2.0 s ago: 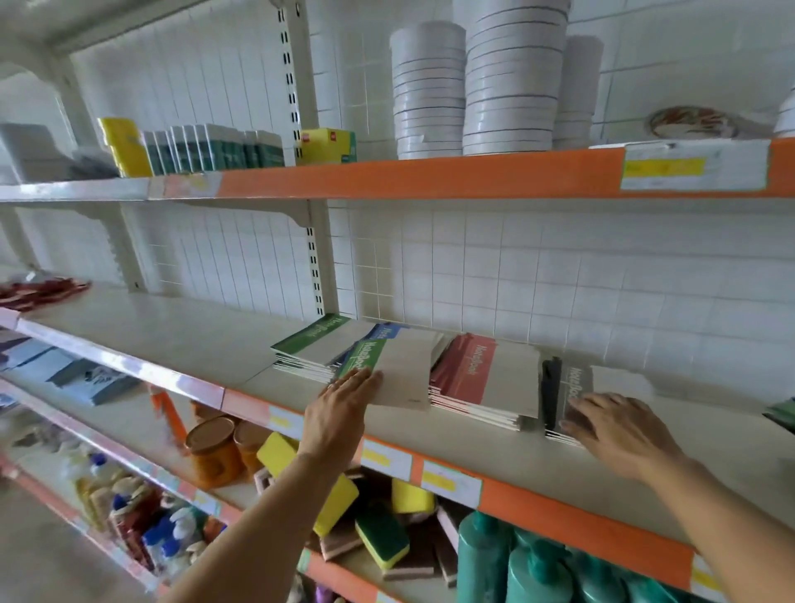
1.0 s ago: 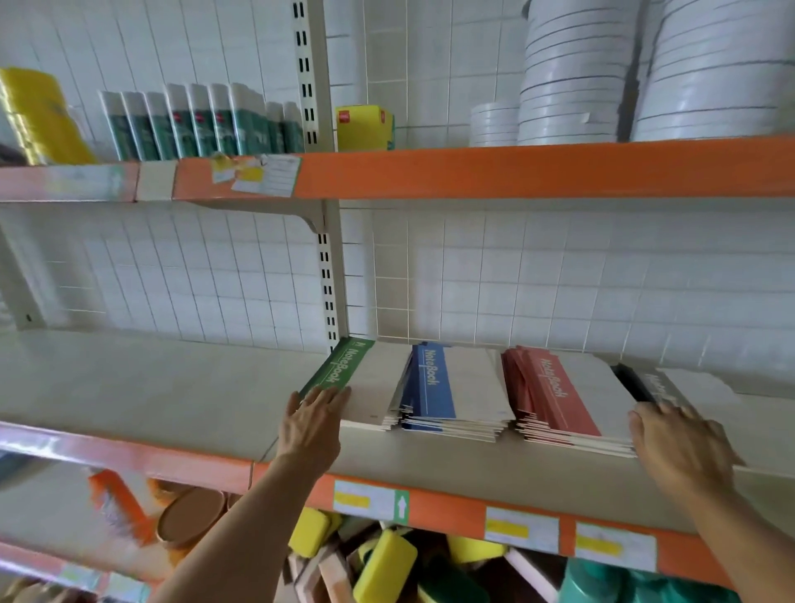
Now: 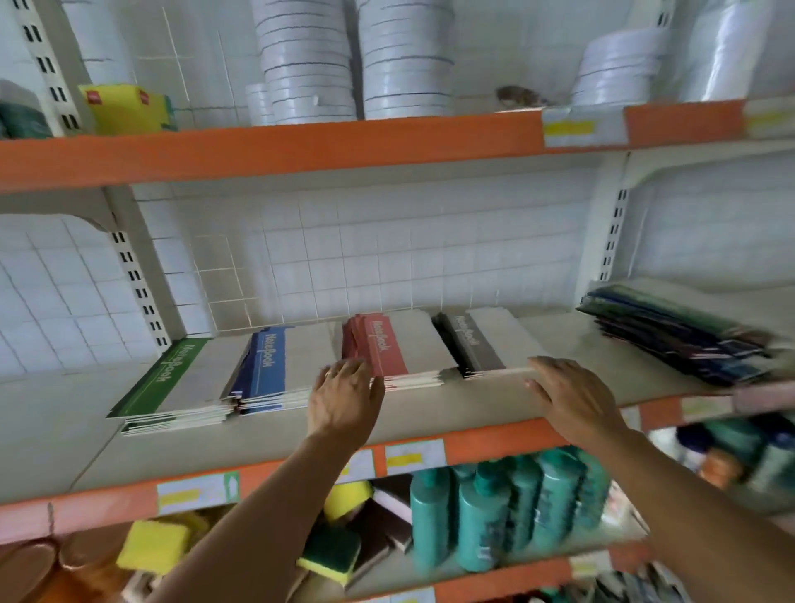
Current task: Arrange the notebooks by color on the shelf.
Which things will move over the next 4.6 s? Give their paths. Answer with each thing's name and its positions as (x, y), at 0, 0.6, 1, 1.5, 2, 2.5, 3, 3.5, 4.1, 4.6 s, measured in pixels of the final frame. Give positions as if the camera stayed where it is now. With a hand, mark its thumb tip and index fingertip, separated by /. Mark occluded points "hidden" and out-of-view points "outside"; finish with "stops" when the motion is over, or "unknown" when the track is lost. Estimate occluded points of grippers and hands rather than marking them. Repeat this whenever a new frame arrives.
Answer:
green and white notebook: (689, 307) (689, 307) (689, 307) (691, 304) (708, 314) (715, 294) (766, 280) (744, 275) (589, 310) (499, 319)
red and white notebook: hidden hidden hidden hidden (701, 280) (701, 280) (709, 309) (702, 316) (527, 371) (396, 390)
left hand: (383, 378)/(377, 384) (624, 368)/(613, 363) (663, 319)/(653, 313) (682, 311)/(667, 310) (693, 312)/(680, 303) (756, 291)/(741, 297) (780, 347)/(733, 316) (726, 322)/(710, 314) (552, 413)/(530, 367) (382, 421)/(399, 372)
right hand: (535, 382)/(537, 368) (772, 365)/(756, 334) (766, 325)/(754, 297) (727, 336)/(707, 298) (737, 339)/(716, 319) (766, 308)/(731, 288) outside/(777, 256) (794, 299)/(752, 262) (645, 330)/(594, 297) (538, 340)/(489, 307)

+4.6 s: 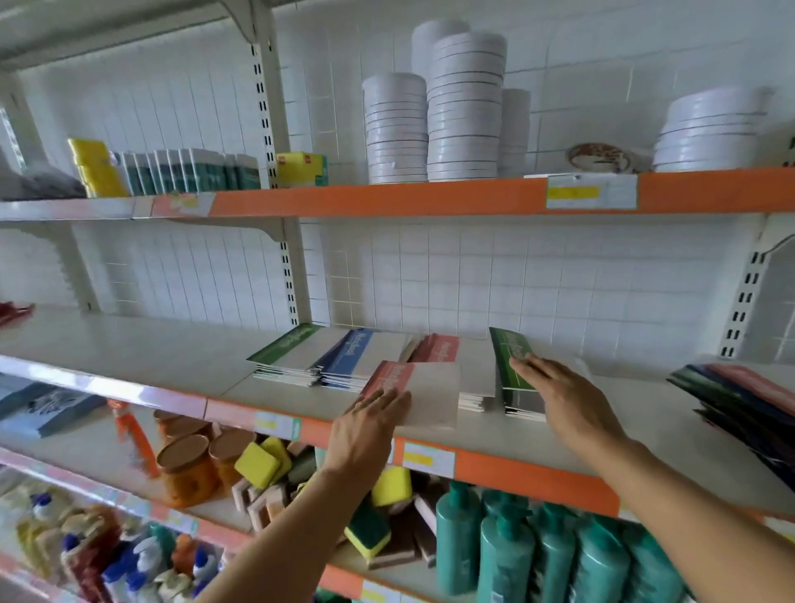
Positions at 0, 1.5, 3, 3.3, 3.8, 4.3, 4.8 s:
green and white notebook: (532, 359) (463, 329) (312, 345) stops
red and white notebook: (411, 392) (455, 364) stops
left hand: (383, 406)/(414, 377) (368, 354)/(370, 341) (253, 337)/(264, 328) (275, 343)/(286, 338) (391, 415)/(406, 397) (618, 520)/(627, 490) (744, 453)/(738, 433)
right hand: (558, 386)/(513, 344) (465, 347)/(438, 310) (258, 358)/(279, 337) (275, 357)/(311, 346) (428, 451)/(473, 434) outside outside

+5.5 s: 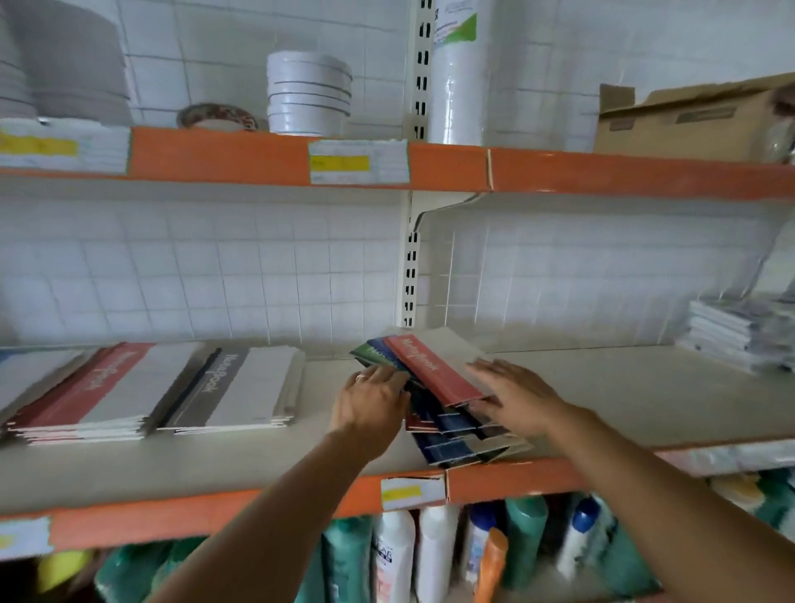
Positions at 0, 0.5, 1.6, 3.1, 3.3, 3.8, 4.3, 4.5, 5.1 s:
red and white notebook: (447, 364) (451, 365) (484, 353) (200, 395) (151, 393) (98, 379) (110, 381) (113, 379) (117, 378)
blue and white notebook: (388, 351) (388, 351) (437, 379) (26, 464) outside outside outside outside outside
left hand: (408, 383)/(411, 368) (398, 395)/(407, 363) (485, 437)/(464, 376) outside outside outside outside outside (43, 417)/(97, 390)
right hand: (468, 402)/(464, 354) (459, 397)/(451, 374) (504, 375)/(483, 343) (245, 428)/(177, 374) (198, 418)/(122, 371) (115, 395)/(68, 362) (60, 425)/(75, 387) (64, 421)/(80, 383) (147, 418)/(186, 378)

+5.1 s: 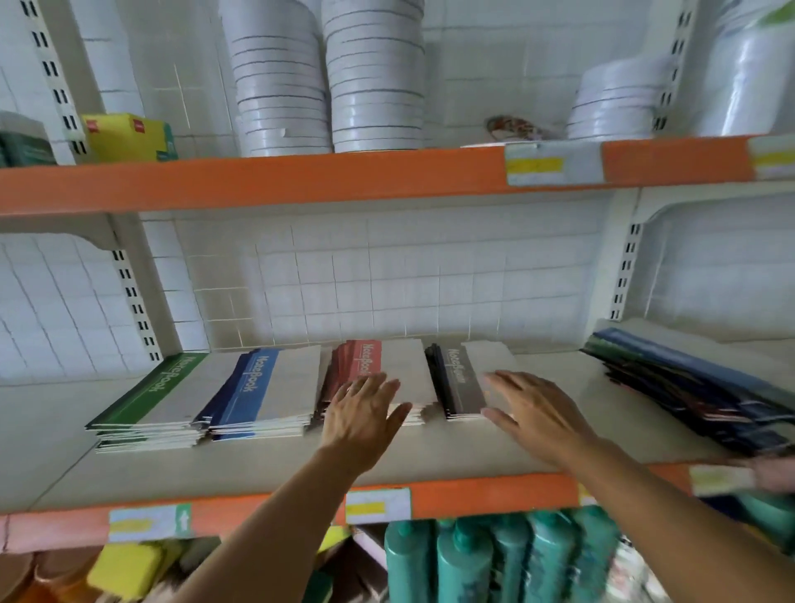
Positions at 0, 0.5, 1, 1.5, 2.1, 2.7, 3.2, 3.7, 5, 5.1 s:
blue and white notebook: (702, 357) (702, 357) (702, 357) (705, 349) (750, 345) (769, 328) (763, 334) (790, 344) (446, 404) (420, 391)
green and white notebook: hidden hidden (586, 346) (586, 346) (586, 346) (627, 356) (650, 377) (648, 383) (289, 491) (272, 477)
left hand: (410, 401)/(400, 380) (662, 432)/(621, 423) (698, 383)/(676, 363) (712, 365)/(688, 346) (712, 379)/(695, 372) (771, 378)/(722, 355) (787, 424)/(740, 379) (766, 404)/(756, 381) (306, 578)/(321, 502) (279, 589)/(305, 514)
right hand: (481, 403)/(483, 369) (765, 411)/(748, 379) outside/(770, 342) (733, 384)/(714, 350) (739, 370)/(737, 374) (793, 345)/(749, 311) outside/(752, 318) outside/(781, 326) (501, 425)/(438, 385) (478, 414)/(418, 373)

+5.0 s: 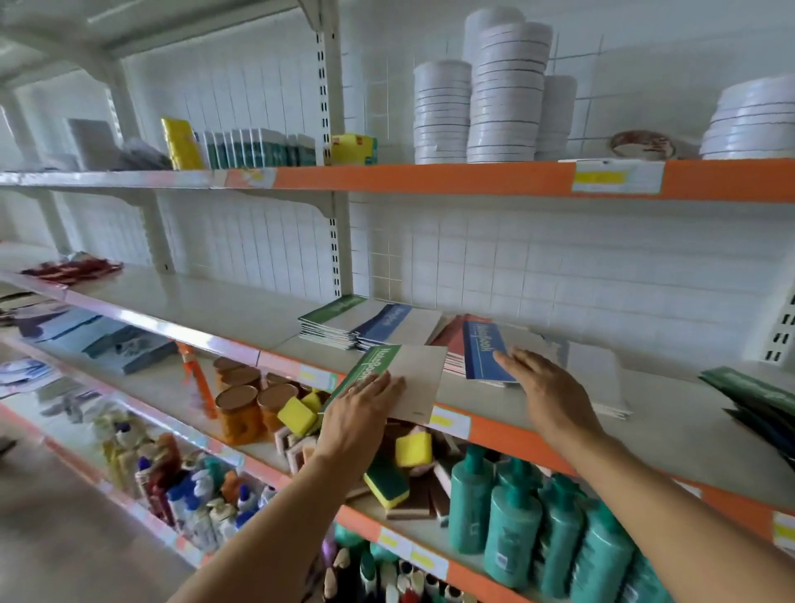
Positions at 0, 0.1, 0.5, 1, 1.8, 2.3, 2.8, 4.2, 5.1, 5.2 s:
blue and white notebook: (504, 353) (489, 341) (433, 320) (403, 322) (408, 322) stops
green and white notebook: (389, 380) (382, 370) (342, 327) (322, 321) (348, 316) (350, 310) stops
green and white notebook: (755, 388) (755, 388) (755, 388) (755, 388) (755, 388) (755, 388) (755, 388) (755, 388) outside outside
left hand: (381, 403)/(401, 377) (368, 405)/(392, 382) (330, 337)/(350, 317) (292, 327)/(319, 315) (325, 317)/(346, 312) (364, 329)/(373, 321) (456, 388)/(466, 375) outside outside outside
right hand: (544, 381)/(500, 336) (529, 369)/(488, 326) (453, 335)/(427, 303) (407, 362)/(388, 334) (381, 336)/(388, 316) (393, 345)/(413, 327) (507, 429)/(533, 394) outside outside outside

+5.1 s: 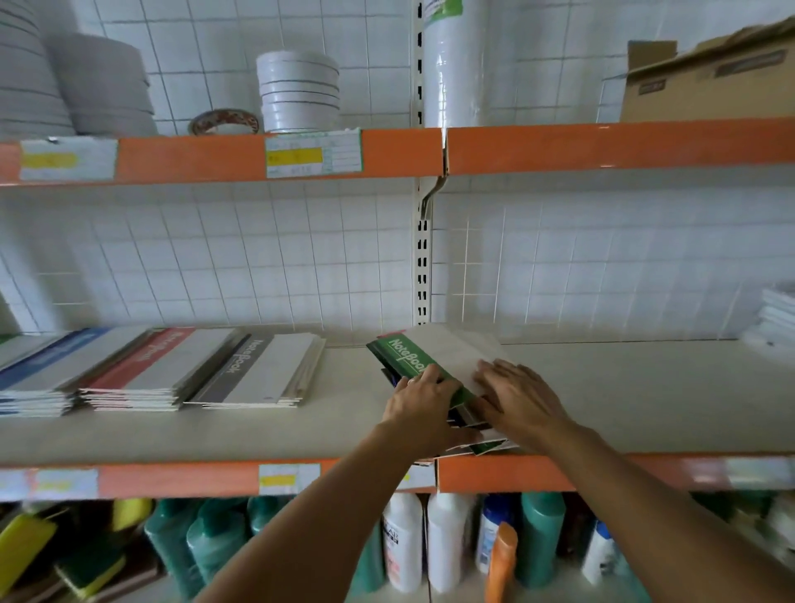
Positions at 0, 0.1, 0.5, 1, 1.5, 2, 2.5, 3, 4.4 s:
green and white notebook: (440, 363) (440, 363) (445, 364) (457, 359) (484, 340) (475, 340) (399, 329) (362, 333) (40, 366)
gray and white notebook: hidden hidden hidden (446, 393) (474, 379) (405, 387) (229, 377) (234, 362) (84, 383)
left hand: (480, 431)/(460, 383) (474, 430)/(457, 386) (454, 449)/(451, 409) (495, 467)/(490, 433) (495, 424)/(490, 423) (406, 413)/(425, 405) (235, 408)/(263, 402) (271, 397)/(270, 376) outside
right hand: (468, 391)/(473, 365) (455, 401)/(473, 385) (456, 413)/(455, 359) (486, 398)/(465, 362) (535, 416)/(504, 352) (517, 370)/(467, 327) (415, 355)/(371, 315) (355, 352)/(316, 310) outside

